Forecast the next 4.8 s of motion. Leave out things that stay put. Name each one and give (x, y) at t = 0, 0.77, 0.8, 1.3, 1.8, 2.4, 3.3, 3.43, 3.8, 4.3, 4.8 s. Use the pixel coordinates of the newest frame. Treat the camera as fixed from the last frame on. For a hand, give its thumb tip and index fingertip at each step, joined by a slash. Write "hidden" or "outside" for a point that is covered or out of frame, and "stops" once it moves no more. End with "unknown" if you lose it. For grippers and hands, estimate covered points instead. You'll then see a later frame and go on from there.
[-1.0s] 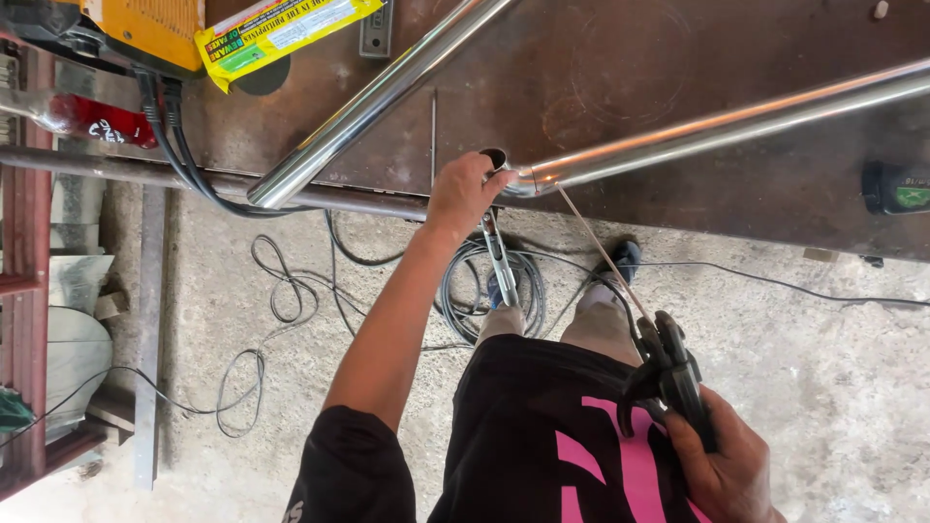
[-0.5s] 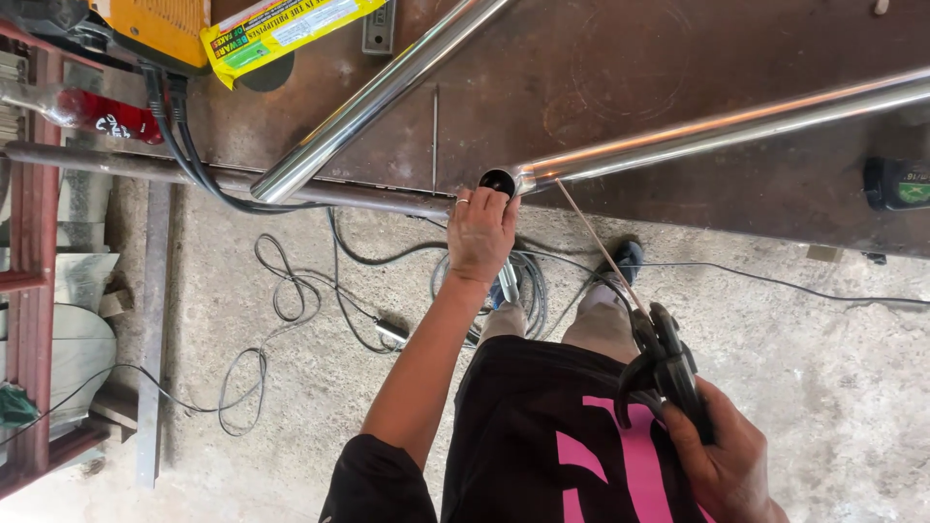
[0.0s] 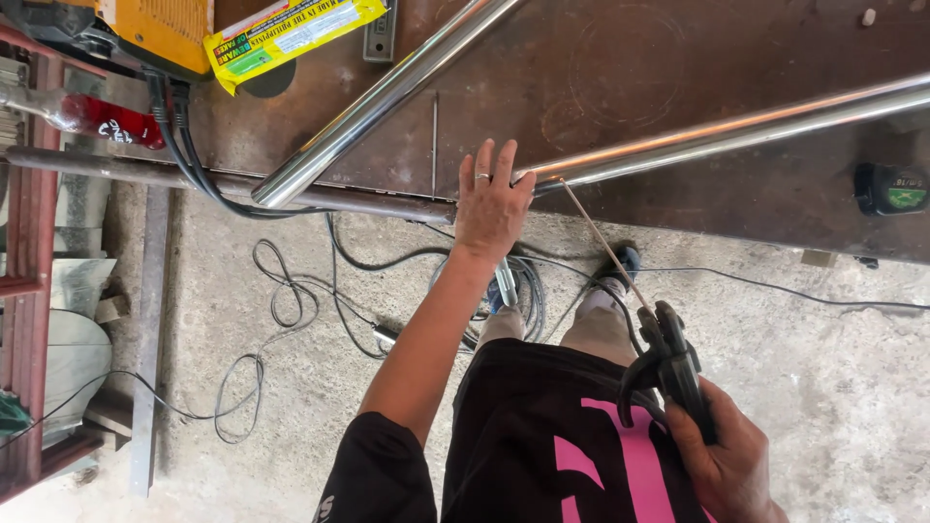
long shiny steel pipe with elbow end: (712, 139) (715, 153) (716, 152) (721, 146) (721, 142) (723, 132) (716, 134) (716, 133) (718, 130) (715, 128) (717, 115)
black electrode holder with welding rod: (671, 363) (692, 363) (692, 364) (691, 364) (690, 361) (669, 359) (656, 345) (656, 344) (658, 343) (667, 344) (669, 346)
left hand: (526, 192)/(524, 179) (525, 229)/(511, 196) (524, 228)/(510, 192) (525, 241)/(536, 155) (519, 222)/(494, 183) (523, 196)/(505, 164) (526, 200)/(506, 166) (526, 198)/(506, 167) (525, 203)/(506, 168) (525, 199)/(503, 164) (514, 143)/(487, 126)
right hand: (672, 418)/(686, 381) (687, 413)/(703, 380) (687, 414)/(703, 380) (686, 416)/(702, 383) (685, 413)/(701, 380) (669, 412)/(684, 372) (659, 397)/(674, 354) (659, 396)/(675, 353) (660, 393)/(675, 353) (666, 397)/(683, 356) (667, 399)/(684, 359)

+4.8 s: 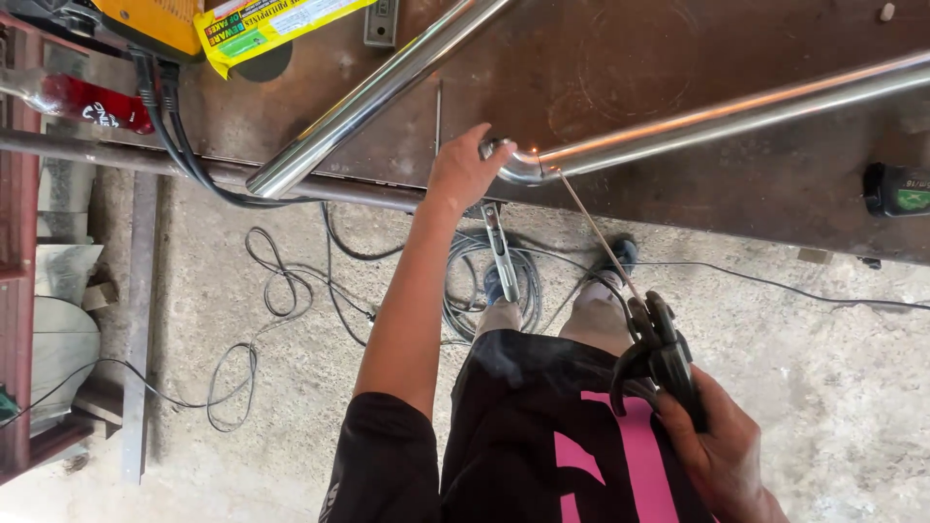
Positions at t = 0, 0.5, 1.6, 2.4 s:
long shiny steel pipe with elbow end: (715, 123) (708, 113) (721, 95) (712, 112)
black electrode holder with welding rod: (664, 353) (667, 348) (694, 364) (672, 349)
left hand: (512, 147)/(485, 128) (489, 161)/(506, 137) (502, 185)/(510, 152) (514, 192)/(503, 155)
right hand: (661, 406)/(678, 367) (665, 402)/(682, 363) (685, 415)/(702, 378) (670, 407)/(687, 366)

